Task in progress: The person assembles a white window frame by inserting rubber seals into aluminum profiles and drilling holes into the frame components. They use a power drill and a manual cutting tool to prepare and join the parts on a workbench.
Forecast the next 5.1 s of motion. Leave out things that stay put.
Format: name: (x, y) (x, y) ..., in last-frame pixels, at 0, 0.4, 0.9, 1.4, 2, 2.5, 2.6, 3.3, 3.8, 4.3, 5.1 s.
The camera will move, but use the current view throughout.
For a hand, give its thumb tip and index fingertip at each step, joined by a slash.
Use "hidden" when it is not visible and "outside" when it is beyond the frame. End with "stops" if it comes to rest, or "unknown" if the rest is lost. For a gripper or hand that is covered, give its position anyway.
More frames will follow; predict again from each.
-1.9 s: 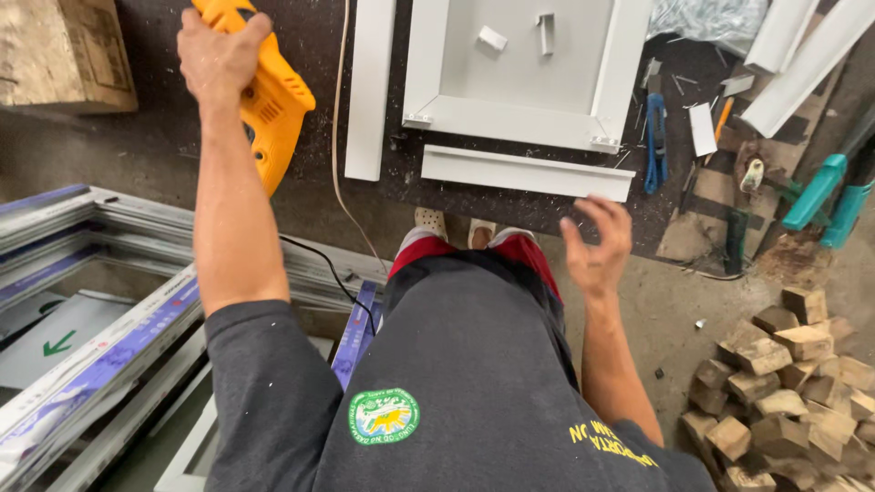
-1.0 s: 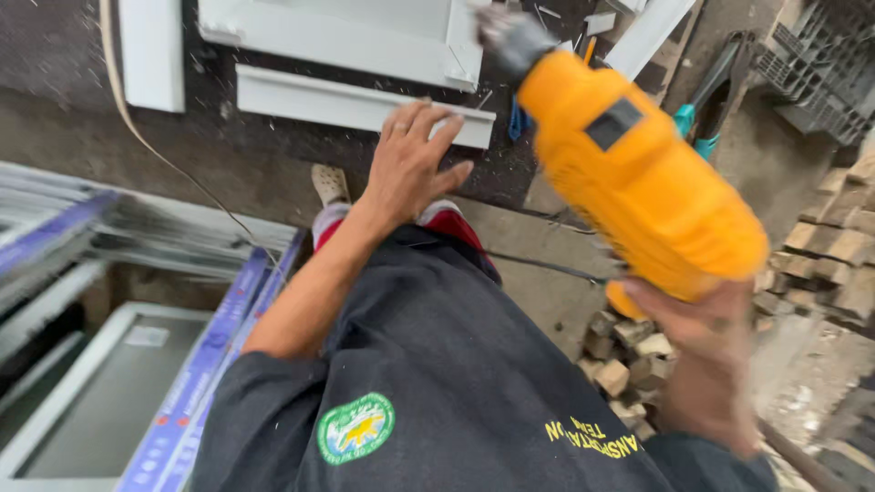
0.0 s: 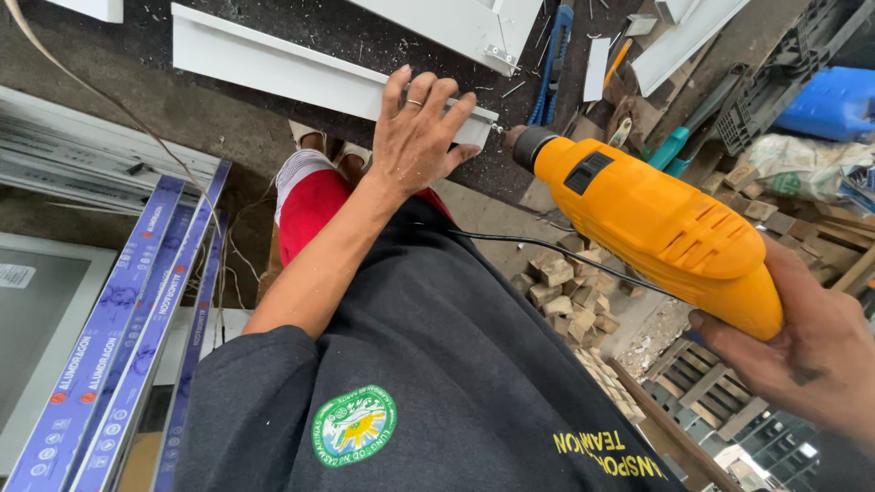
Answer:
orange power drill: (649, 223) (643, 223) (650, 220) (651, 225) (654, 211) (654, 211) (654, 212) (658, 205) (653, 203) (647, 209) (640, 205)
left hand: (474, 150)/(470, 96) (467, 152)/(469, 95) (458, 147)/(467, 94) (459, 145)/(471, 96) (456, 133)/(471, 93) (456, 135)/(471, 93) (456, 137)/(471, 93) (457, 138)/(471, 91) (456, 136)/(470, 89) stops
right hand: (700, 323)/(728, 233) (698, 320)/(727, 228) (702, 317)/(729, 230) (710, 316)/(732, 222) (720, 301)/(738, 201) (718, 301)/(733, 195) (719, 303)/(735, 196) (725, 299)/(735, 196) (719, 299)/(732, 196) (713, 305)/(734, 199) (709, 295)/(720, 190)

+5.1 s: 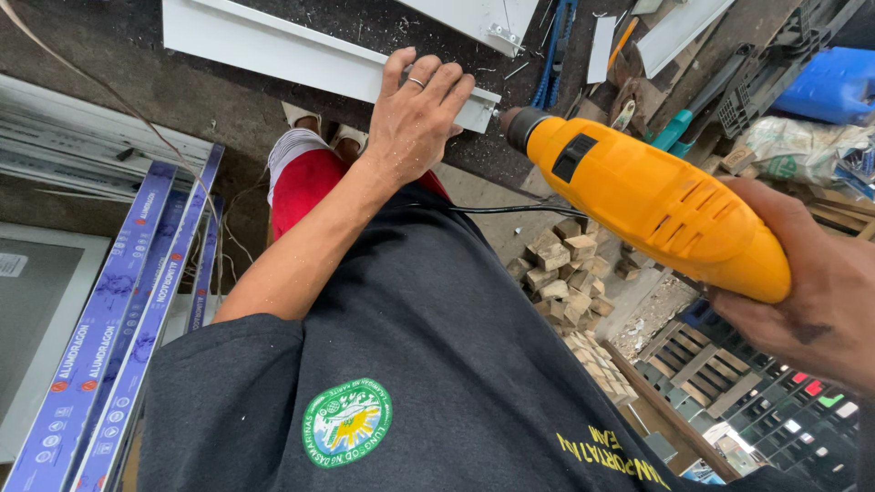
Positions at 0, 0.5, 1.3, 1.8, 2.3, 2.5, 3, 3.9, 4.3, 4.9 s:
orange power drill: (645, 200) (628, 190) (646, 204) (642, 209) (635, 210) (625, 212) (655, 211) (675, 217) (664, 210) (657, 228)
short white aluminum profile: (330, 55) (333, 55) (329, 51) (329, 50) (328, 52) (333, 51) (337, 43) (291, 37) outside outside
left hand: (454, 124)/(470, 77) (451, 122)/(469, 76) (452, 120)/(468, 69) (452, 116)/(469, 68) (452, 121)/(466, 69) (453, 119)/(466, 70) (450, 120)/(466, 64) (361, 103)/(382, 35) unknown
right hand: (714, 291)/(728, 184) (699, 287)/(706, 173) (709, 301)/(730, 196) (702, 307)/(731, 200) (691, 309)/(717, 209) (683, 311)/(707, 213) (715, 308)/(742, 207) (689, 301)/(716, 260) (651, 295)/(662, 264) (654, 308)/(689, 263)

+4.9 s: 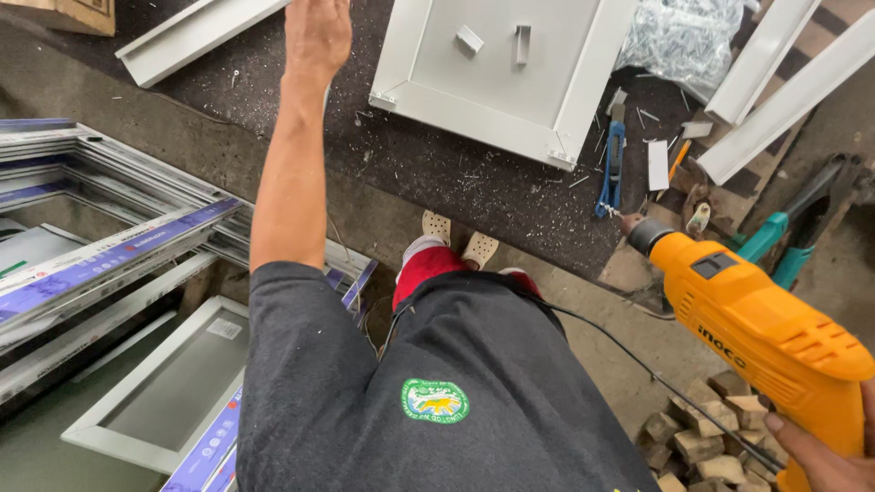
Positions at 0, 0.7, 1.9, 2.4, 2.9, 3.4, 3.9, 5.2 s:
orange power drill: (759, 328) (719, 322) (732, 306) (706, 304) (702, 294) (706, 295) (688, 289) (652, 273)
short white aluminum profile: (401, 177) (457, 179) (442, 145) (413, 123) (389, 103) (437, 169) (428, 166) (430, 171)
left hand: outside (511, 227)/(528, 187) (514, 151)/(475, 104) unknown
right hand: (772, 415)/(806, 367) (762, 420)/(787, 349) (778, 397)/(788, 333) (753, 383)/(782, 311) (748, 375)/(776, 305) (752, 372)/(755, 309) (741, 368)/(766, 292) (725, 337)/(723, 254)

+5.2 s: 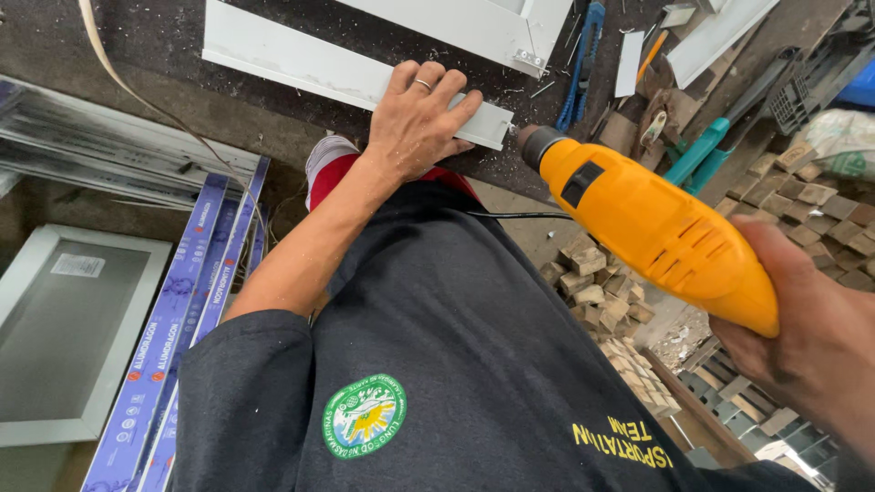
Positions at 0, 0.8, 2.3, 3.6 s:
orange power drill: (645, 230) (654, 217) (637, 229) (717, 203)
left hand: (468, 144)/(476, 94) (468, 142)/(475, 95) (463, 141)/(474, 91) (446, 147)/(471, 96)
right hand: (716, 305)/(740, 216) (729, 301)/(745, 199) (718, 310)/(727, 210) (684, 285)/(751, 254)

